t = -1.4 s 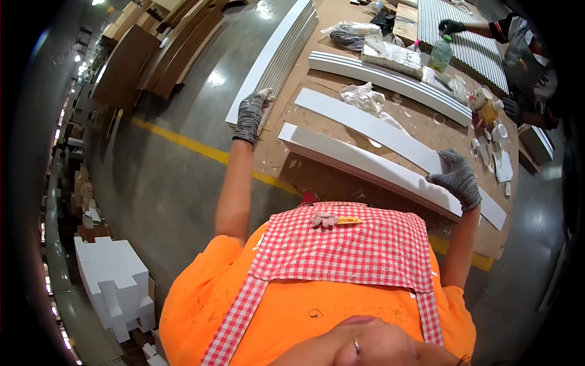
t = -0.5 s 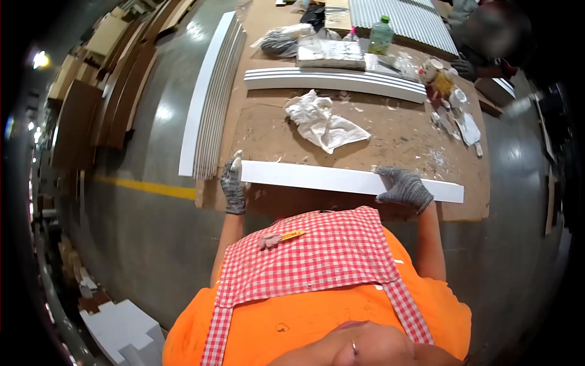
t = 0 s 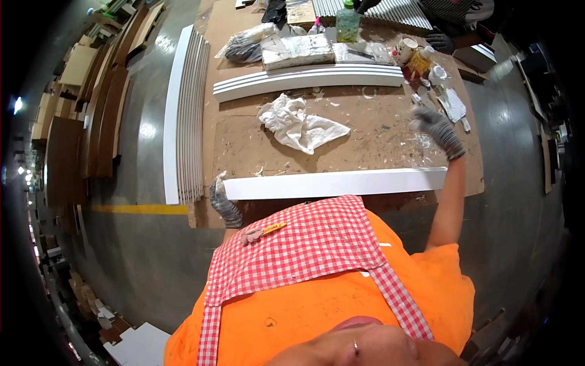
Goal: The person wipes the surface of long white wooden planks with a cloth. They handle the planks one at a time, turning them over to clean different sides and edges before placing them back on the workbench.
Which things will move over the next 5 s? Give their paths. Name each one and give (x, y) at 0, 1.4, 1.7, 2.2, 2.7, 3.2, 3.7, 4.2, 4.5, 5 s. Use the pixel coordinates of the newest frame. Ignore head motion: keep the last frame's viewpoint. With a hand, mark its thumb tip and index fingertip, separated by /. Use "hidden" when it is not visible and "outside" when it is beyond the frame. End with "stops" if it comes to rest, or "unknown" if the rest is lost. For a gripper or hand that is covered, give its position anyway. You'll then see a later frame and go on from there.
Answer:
small metal scraper: hidden hidden hidden hidden hidden (443, 99) (429, 81) (335, 74) (278, 121) (229, 163)
left hand: (218, 184)/(223, 177) (215, 185)/(222, 178) (216, 185)/(222, 178) (213, 184)/(221, 178) (215, 184)/(221, 177) (218, 184)/(217, 177) (221, 183)/(218, 176) (222, 189)/(218, 181) (232, 188)/(224, 177) (237, 187)/(226, 175)
right hand: (416, 125)/(413, 113) (451, 76)/(451, 76) (445, 74)/(449, 75) (452, 75)/(453, 77) (447, 76)/(448, 77) (450, 86)/(449, 84) (436, 73)/(434, 69) (348, 79)/(346, 75) (289, 118)/(286, 115) (240, 160)/(240, 158)

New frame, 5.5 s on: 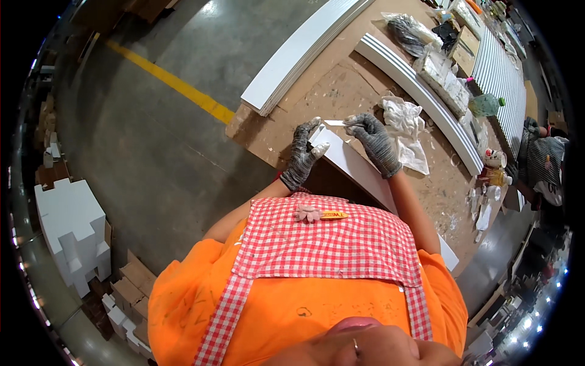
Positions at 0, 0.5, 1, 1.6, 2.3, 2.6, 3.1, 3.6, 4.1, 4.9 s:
small metal scraper: (336, 123) (332, 123) (335, 114) (334, 124) (333, 122) (329, 123) (328, 118) (324, 123) (318, 114) (475, 224)
left hand: (325, 144)/(318, 121) (327, 148)/(320, 122) (327, 150)/(319, 122) (328, 152)/(319, 124) (326, 151)/(320, 123) (326, 150)/(321, 122) (326, 150)/(319, 124) (327, 151)/(321, 123) (308, 143)/(311, 121) (302, 106)/(299, 111)
right hand: (352, 128)/(350, 122) (349, 127)/(345, 121) (352, 116)/(345, 115) (351, 120)/(343, 119) (350, 123)/(343, 118) (347, 128)/(342, 119) (346, 124)/(343, 115) (342, 128)/(341, 122) (334, 117)/(333, 113) (475, 224)/(477, 220)

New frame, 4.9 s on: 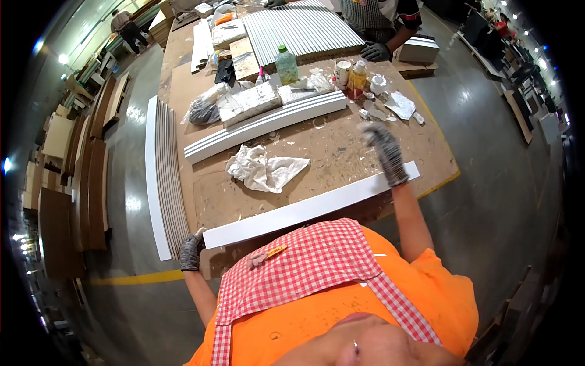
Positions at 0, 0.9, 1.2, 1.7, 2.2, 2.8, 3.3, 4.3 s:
small metal scraper: (367, 134) (393, 100) stops
left hand: (200, 230)/(204, 233) (192, 237)/(198, 237) (193, 236)/(198, 236) (193, 227)/(203, 229) (191, 233)/(199, 231) (188, 236)/(197, 223) (194, 235)/(208, 225) (209, 233)/(217, 226)
right hand: (367, 134)/(365, 130) (406, 105)/(410, 101) (404, 165)/(412, 163) (407, 160)/(400, 160) (420, 152)/(412, 147) (430, 152)/(417, 151) (426, 159)/(408, 151) (422, 161)/(406, 155)

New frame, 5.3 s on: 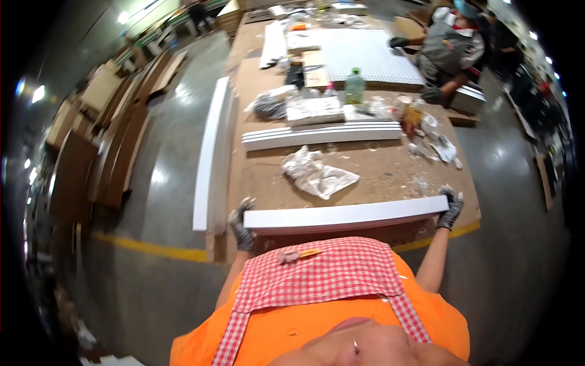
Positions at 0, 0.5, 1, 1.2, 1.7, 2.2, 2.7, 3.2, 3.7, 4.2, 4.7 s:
white cloth: (316, 173) (316, 173) (316, 173) (316, 173) (308, 170) (349, 166) (342, 173) (370, 170) (366, 169) (356, 159) (315, 183)
long white wooden plank: (324, 138) (324, 138) (324, 138) (324, 138) (324, 138) (324, 138) (324, 138) (318, 141) (321, 142) (324, 158) (315, 185)
left hand: (234, 214)/(246, 202) (235, 215)/(247, 214) (237, 188)/(236, 177) (300, 177)/(288, 145) (293, 163)/(294, 158) (344, 176)/(346, 157) (344, 187)/(339, 141) (277, 152)/(282, 137) (280, 151)/(280, 143) (288, 170)/(279, 165) (294, 181)/(284, 184)
right hand: (458, 191)/(444, 186) (455, 189)/(448, 185) (469, 179)/(464, 169) (401, 147)/(394, 145) (488, 158)/(508, 168) (354, 157)/(359, 144) (335, 175)/(339, 161) (372, 178)/(379, 161) (368, 179)/(377, 161) (359, 170)/(361, 149) (321, 195)/(319, 179)

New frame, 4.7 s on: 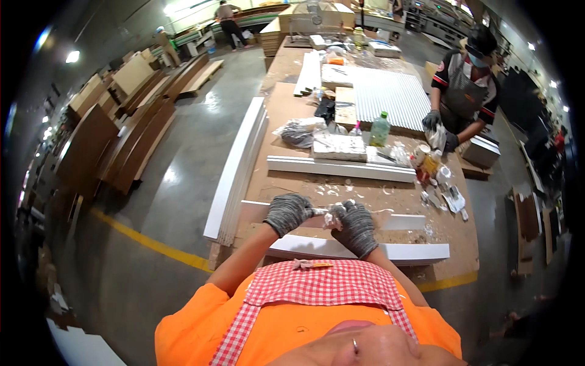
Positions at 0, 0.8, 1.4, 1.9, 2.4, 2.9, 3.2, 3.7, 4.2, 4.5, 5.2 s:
white cloth: (333, 216) (343, 222) (307, 194) (296, 203) (390, 220) (419, 229) (418, 213) (406, 225) (324, 220) (273, 211) (355, 226)
long white wooden plank: (331, 218) (334, 217) (334, 218) (347, 219) (339, 221) (339, 223) (327, 223) (334, 219) (349, 219) (341, 219) (338, 223)
left hand: (314, 210)/(304, 211) (252, 205)/(260, 196) (241, 203)/(268, 197) (254, 195)/(266, 192) (256, 200)/(265, 200) (260, 199)/(269, 201) (240, 204)/(249, 203) (253, 194)/(263, 199) (251, 196)/(263, 201) (236, 194)/(257, 201) (261, 205)/(265, 203)
right hand: (335, 228)/(337, 213) (346, 233)/(342, 212) (315, 201)/(316, 172) (290, 219)/(292, 196) (384, 220)/(386, 215) (415, 211)/(418, 218) (419, 203)/(419, 203) (404, 221)/(406, 221) (316, 226)/(318, 215) (260, 224)/(255, 218) (360, 231)/(352, 222)

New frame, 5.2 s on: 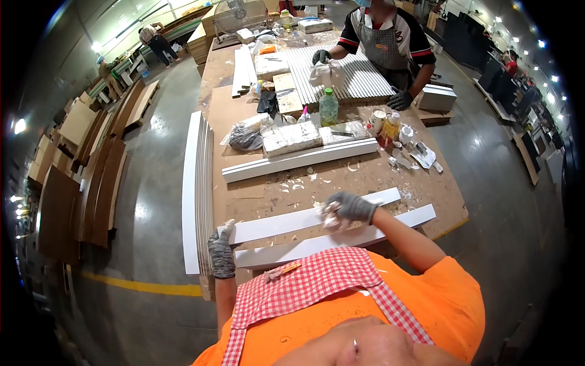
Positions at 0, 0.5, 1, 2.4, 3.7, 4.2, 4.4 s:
white cloth: (330, 215) (389, 198) (410, 201) (278, 229) (337, 203) (393, 194) (403, 196)
left hand: (229, 226)/(233, 222) (222, 227)/(230, 225) (225, 219)/(235, 220) (209, 231)/(226, 226) (214, 220)/(222, 216) (209, 223)/(226, 224) (210, 220)/(231, 221)
right hand: (337, 218)/(326, 212) (387, 191)/(390, 192) (407, 196)/(408, 194) (274, 230)/(277, 227) (336, 212)/(339, 202) (385, 185)/(389, 186) (396, 188)/(398, 185)

